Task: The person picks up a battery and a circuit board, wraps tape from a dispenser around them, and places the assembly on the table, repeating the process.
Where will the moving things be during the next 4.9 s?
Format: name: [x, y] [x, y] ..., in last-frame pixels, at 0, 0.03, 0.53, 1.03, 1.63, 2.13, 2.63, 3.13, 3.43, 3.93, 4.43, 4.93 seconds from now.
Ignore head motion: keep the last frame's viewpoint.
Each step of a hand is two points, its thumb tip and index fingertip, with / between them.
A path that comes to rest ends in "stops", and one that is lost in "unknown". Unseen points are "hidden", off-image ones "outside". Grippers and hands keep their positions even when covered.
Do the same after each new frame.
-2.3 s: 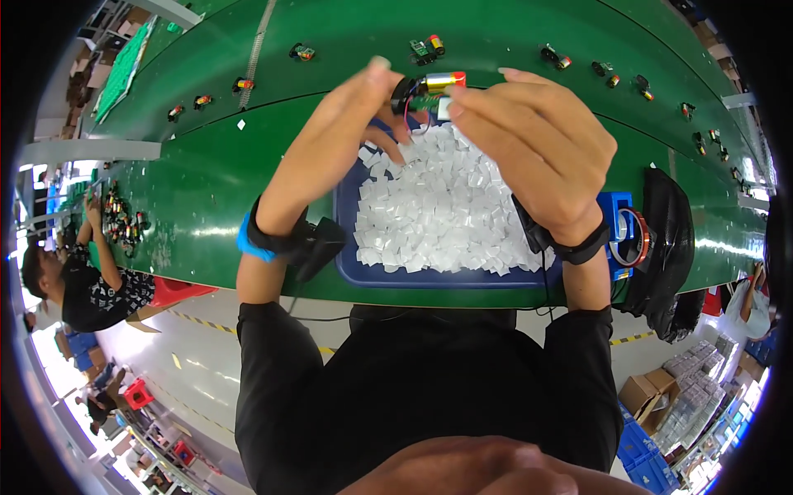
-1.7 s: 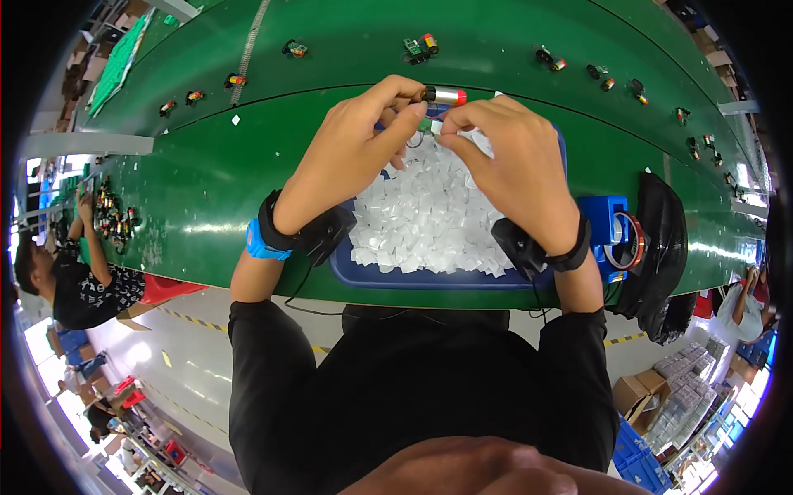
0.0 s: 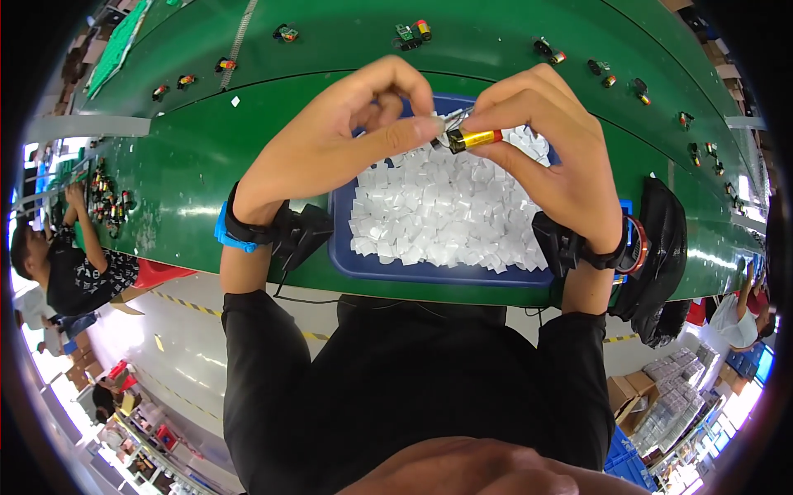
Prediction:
battery and circuit board assembly: [461, 134] [460, 134] [429, 150] [432, 112] [453, 84] [461, 94] [461, 98] [446, 99] [433, 109] [337, 61] [290, 45] [290, 45]
battery and circuit board assembly: [413, 33] [413, 33] [413, 33] [413, 33] [413, 33] [413, 33] [413, 33] [413, 33] [413, 33] [413, 33] [393, 45] [410, 50]
left hand: [420, 139]/[424, 129] [421, 135]/[423, 126] [418, 78]/[429, 113] [435, 126]/[447, 92] [441, 114]/[437, 52] [440, 131]/[435, 62] [439, 125]/[448, 76] [431, 112]/[445, 88] [437, 123]/[437, 103] [348, 32]/[331, 29] [367, 59]/[357, 41] [375, 53]/[384, 39]
right hand: [480, 150]/[479, 126] [480, 151]/[479, 127] [470, 176]/[470, 152] [481, 119]/[471, 107] [462, 128]/[480, 81] [477, 121]/[501, 72] [471, 118]/[501, 55] [452, 130]/[463, 84] [448, 132]/[457, 102] [424, 159]/[429, 119] [425, 159]/[431, 139] [420, 169]/[426, 151]

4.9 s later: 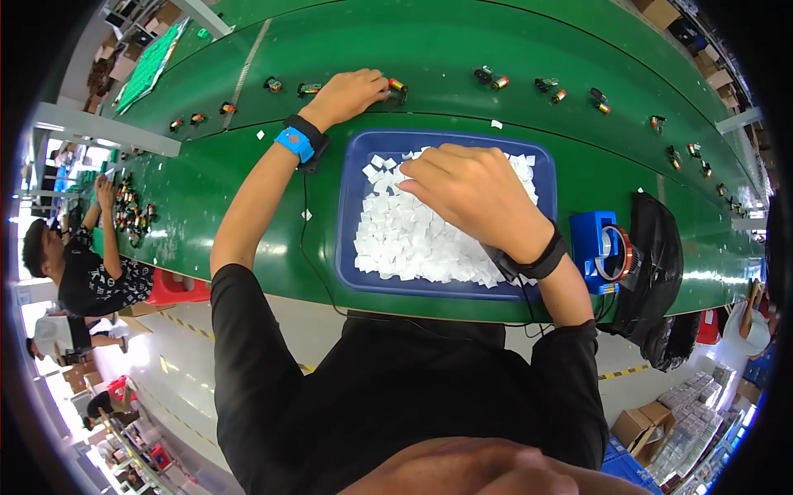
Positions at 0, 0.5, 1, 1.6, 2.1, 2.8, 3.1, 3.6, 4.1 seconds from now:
battery and circuit board assembly: [394, 89] [437, 59] [424, 79] [409, 78] [412, 84] [388, 92] [400, 93] [416, 104] [432, 89]
left hand: [382, 98]/[389, 85] [423, 88]/[441, 90] [430, 130]/[426, 107] [423, 109]/[423, 111] [427, 122]/[422, 119] [398, 88]/[425, 106] [429, 133]/[440, 119] [437, 154]/[446, 117] [435, 130]/[437, 86]
right hand: [412, 187]/[416, 172] [430, 123]/[431, 119] [445, 127]/[451, 132] [462, 128]/[462, 117] [450, 127]/[447, 108] [444, 154]/[439, 138] [458, 145]/[459, 127] [460, 140]/[451, 119] [446, 146]/[457, 110]

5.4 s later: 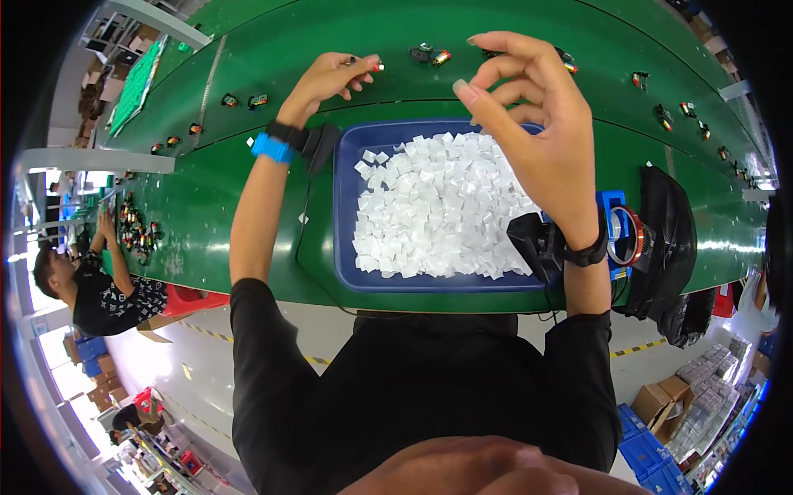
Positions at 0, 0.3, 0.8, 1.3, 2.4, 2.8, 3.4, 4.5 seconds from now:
battery and circuit board assembly: [363, 64] [354, 67] [335, 75] [305, 88] stops
battery and circuit board assembly: [430, 54] [430, 54] [434, 78] [411, 98] [421, 84] [410, 94] [408, 94] [397, 116]
left hand: [378, 56]/[372, 71] [420, 52]/[388, 35] [433, 85]/[421, 69] [406, 100]/[401, 90] [424, 123]/[414, 113] [414, 109]/[423, 102] [416, 124]/[402, 90] [402, 125]/[419, 99]
right hand: [464, 97]/[473, 50] [472, 90]/[475, 55] [466, 86]/[470, 60] [443, 107]/[445, 100] [470, 103]/[463, 98] [455, 116]/[449, 111] [471, 90]/[472, 74] [430, 132]/[420, 115]

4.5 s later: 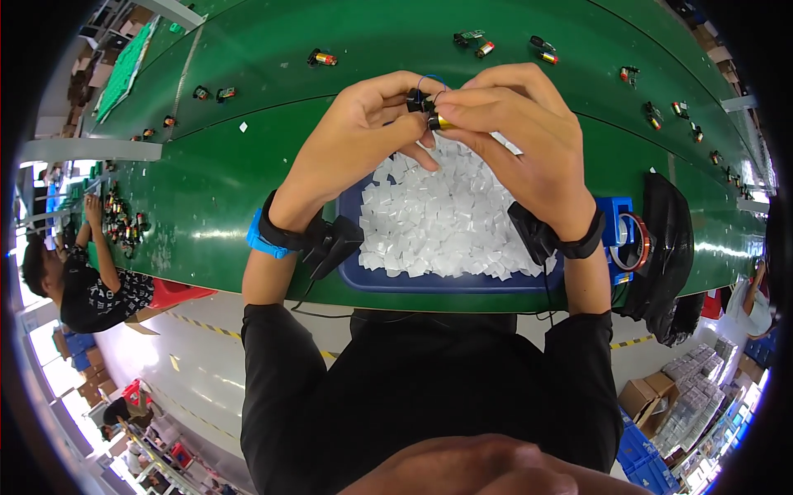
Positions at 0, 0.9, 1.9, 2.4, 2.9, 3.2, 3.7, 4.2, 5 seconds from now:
battery and circuit board assembly: [430, 110] [459, 166] [464, 162] [470, 174] [471, 183] [419, 67] [399, 69] [368, 75] [368, 75]
battery and circuit board assembly: [475, 43] [475, 43] [475, 43] [475, 43] [475, 43] [475, 43] [441, 40] [508, 168] [471, 191]
left hand: [427, 119]/[444, 92] [457, 174]/[464, 155] [443, 169]/[462, 150] [447, 176]/[464, 159] [444, 165]/[460, 191] [422, 59]/[406, 86] [423, 40]/[410, 34] [471, 155]/[469, 133] [439, 162]/[444, 161]
right hand: [458, 129]/[453, 112] [465, 167]/[472, 136] [461, 200]/[479, 182] [463, 201]/[476, 189] [469, 206]/[469, 199] [480, 214]/[483, 207] [476, 228]/[484, 224] [502, 166]/[510, 148] [484, 195]/[485, 186]

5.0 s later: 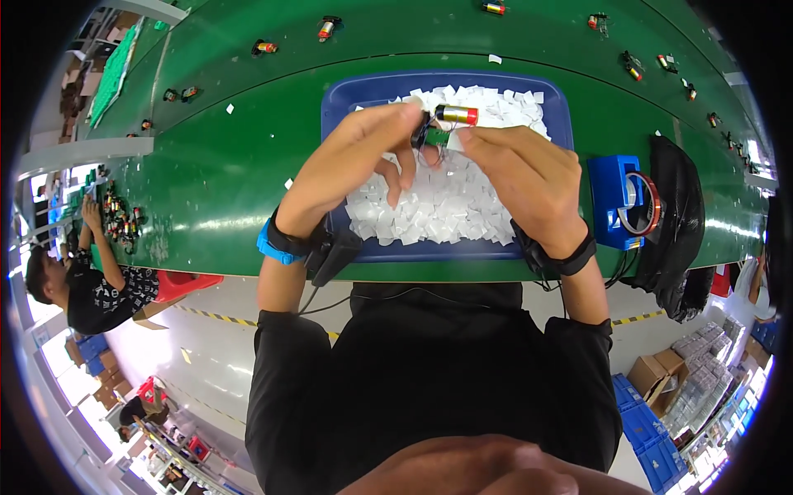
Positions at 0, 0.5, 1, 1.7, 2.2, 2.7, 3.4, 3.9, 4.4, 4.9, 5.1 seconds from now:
battery and circuit board assembly: [444, 126] [443, 120] [445, 126] [447, 125] [455, 137] [457, 154] [457, 143] [454, 141] [460, 146] [459, 141] [443, 120]
left hand: [422, 115]/[429, 116] [436, 140]/[439, 128] [456, 145]/[442, 136] [444, 143]/[435, 135] [438, 141]/[435, 132] [435, 141]/[446, 127] [452, 163]/[458, 127] [440, 158]/[442, 114] [448, 164]/[454, 124] [454, 164]/[454, 121] [436, 132]/[439, 109]
right hand: [475, 149]/[474, 138] [471, 154]/[481, 133] [473, 144]/[474, 134] [472, 145]/[474, 135] [486, 131]/[484, 96] [471, 177]/[471, 151] [478, 153]/[476, 143] [464, 168]/[472, 151] [468, 166]/[468, 147] [467, 155]/[470, 162] [449, 143]/[453, 155]

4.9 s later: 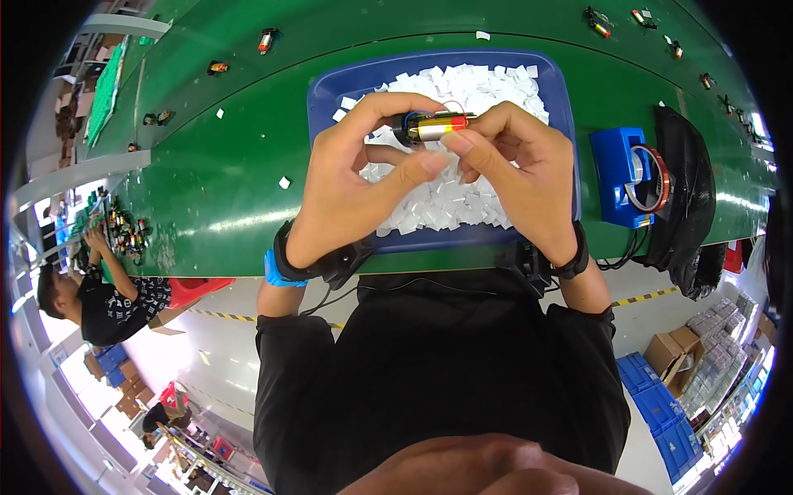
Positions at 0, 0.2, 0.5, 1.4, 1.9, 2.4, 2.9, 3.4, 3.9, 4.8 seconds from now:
battery and circuit board assembly: [432, 125] [416, 104] [372, 63] [347, 19] [339, 16] [325, 13] [297, 6] stops
battery and circuit board assembly: hidden hidden hidden outside outside [425, 17] [412, 18] [418, 24] [415, 34] [422, 36]
blue tray of white pads: [441, 152] [441, 152] [441, 152] [444, 143] [436, 116] [431, 124] stops
left hand: [439, 149]/[435, 103] [418, 117]/[421, 91] [360, 66]/[378, 61] [353, 11]/[348, 13] outside [426, 13]/[421, 3] [400, 41]/[410, 36] [409, 36]/[403, 13] [410, 57]/[397, 22] [422, 60]/[429, 27]
right hand: [452, 138]/[458, 145] [432, 128]/[438, 139] [416, 100]/[424, 112] [449, 240]/[445, 225] [441, 204]/[437, 197] [461, 44]/[466, 13] [449, 34]/[445, 26] [462, 2]/outside [437, 69]/[418, 17] [457, 44]/[440, 20]

